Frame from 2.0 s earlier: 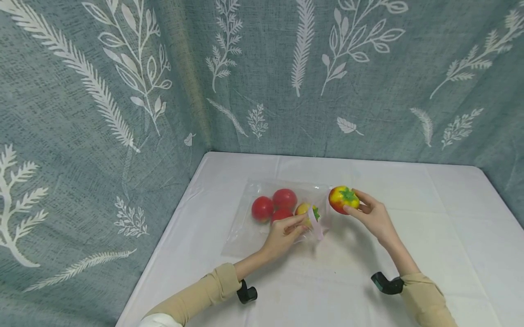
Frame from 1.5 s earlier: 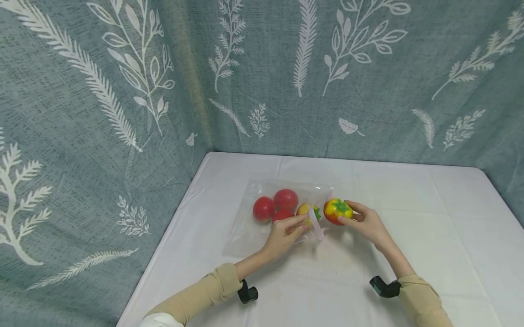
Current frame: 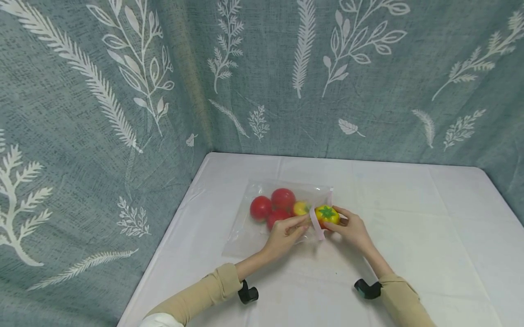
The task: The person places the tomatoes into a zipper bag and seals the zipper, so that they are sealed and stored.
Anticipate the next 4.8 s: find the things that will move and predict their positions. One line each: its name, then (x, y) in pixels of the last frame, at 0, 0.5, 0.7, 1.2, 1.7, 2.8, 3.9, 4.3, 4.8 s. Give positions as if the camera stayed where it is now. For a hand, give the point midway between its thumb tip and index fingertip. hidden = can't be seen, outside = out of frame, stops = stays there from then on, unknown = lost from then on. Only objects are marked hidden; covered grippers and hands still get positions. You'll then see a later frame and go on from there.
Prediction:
clear zipper bag with pink seal: (278, 219) (277, 219) (278, 219) (278, 219) (277, 219) (277, 218) (278, 217) (284, 215) (294, 210)
yellow-red tomato with green stem: (327, 217) (325, 216) (323, 216) (315, 217) (310, 216) (306, 212) (309, 211) (316, 211) (324, 216)
yellow-red tomato with green stem: (301, 212) (300, 211) (298, 211) (291, 213) (286, 212) (282, 211) (285, 209) (291, 208) (301, 216)
red tomato with yellow patch: (283, 200) (282, 199) (280, 199) (277, 197) (274, 196) (271, 194) (274, 193) (280, 194) (292, 194)
red tomato with yellow patch: (278, 220) (276, 220) (274, 220) (269, 222) (266, 223) (264, 224) (265, 220) (267, 218) (275, 217)
left hand: (296, 220) (297, 220) (297, 220) (297, 220) (297, 220) (297, 220) (292, 213) (292, 209) (290, 205)
right hand: (317, 213) (316, 212) (313, 212) (307, 212) (304, 210) (301, 209) (323, 197) (334, 192) (333, 193)

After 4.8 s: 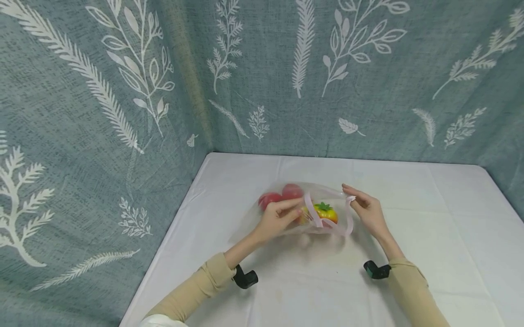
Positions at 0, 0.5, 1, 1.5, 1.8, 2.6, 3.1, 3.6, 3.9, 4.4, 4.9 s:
clear zipper bag with pink seal: (295, 210) (315, 208) (321, 201) (328, 194) (328, 194) (324, 191) (324, 192) (322, 196) stops
yellow-red tomato with green stem: (324, 215) (328, 213) (316, 210) (309, 205) (305, 203) (299, 198) (296, 200) (291, 204) (281, 196) (281, 196) hidden
yellow-red tomato with green stem: (302, 215) (310, 203) (307, 198) (327, 209) (325, 212) (320, 212) (317, 212) (310, 213) stops
red tomato with yellow patch: (292, 193) (310, 191) (331, 199) (351, 211) (352, 215) (348, 218) (347, 218) (343, 228) (342, 223) stops
red tomato with yellow patch: (269, 202) hidden hidden hidden hidden (327, 223) (325, 223) (318, 228) (320, 227) stops
red tomato with yellow patch: (276, 217) (284, 215) (285, 211) (297, 214) (297, 215) (293, 217) (291, 218) hidden hidden hidden hidden
left hand: (291, 205) (284, 196) (275, 178) (279, 179) (276, 172) (266, 159) (299, 144) (355, 168) (360, 175) (358, 177) (340, 174)
right hand: (334, 192) (343, 189) (356, 184) (363, 175) (364, 177) (368, 175) (365, 173) (358, 176) stops

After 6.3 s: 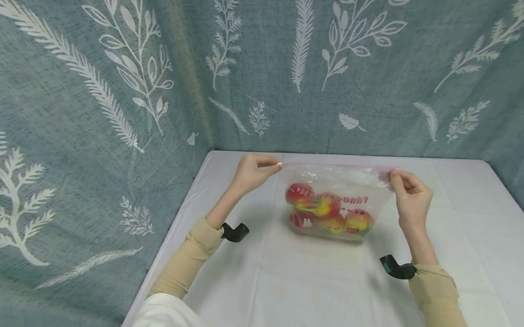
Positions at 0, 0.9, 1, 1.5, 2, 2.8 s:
clear zipper bag with pink seal: (334, 201) (337, 201) (338, 198) (336, 192) (336, 191) (336, 188)
yellow-red tomato with green stem: (300, 196) (305, 195) (306, 196) (305, 193) (304, 192) (306, 181)
yellow-red tomato with green stem: (327, 205) (333, 201) (334, 201) (332, 197) (331, 196) (331, 188)
red tomato with yellow patch: (359, 223) (357, 226) (357, 226) (358, 221) (357, 220) (356, 203)
red tomato with yellow patch: (331, 224) (329, 224) (330, 224) (329, 222) (328, 221) (331, 200)
red tomato with yellow patch: (301, 219) (303, 216) (303, 216) (303, 215) (303, 214) (305, 194)
right hand: (376, 171) (379, 174) (382, 172) (385, 173) (376, 177) (371, 188)

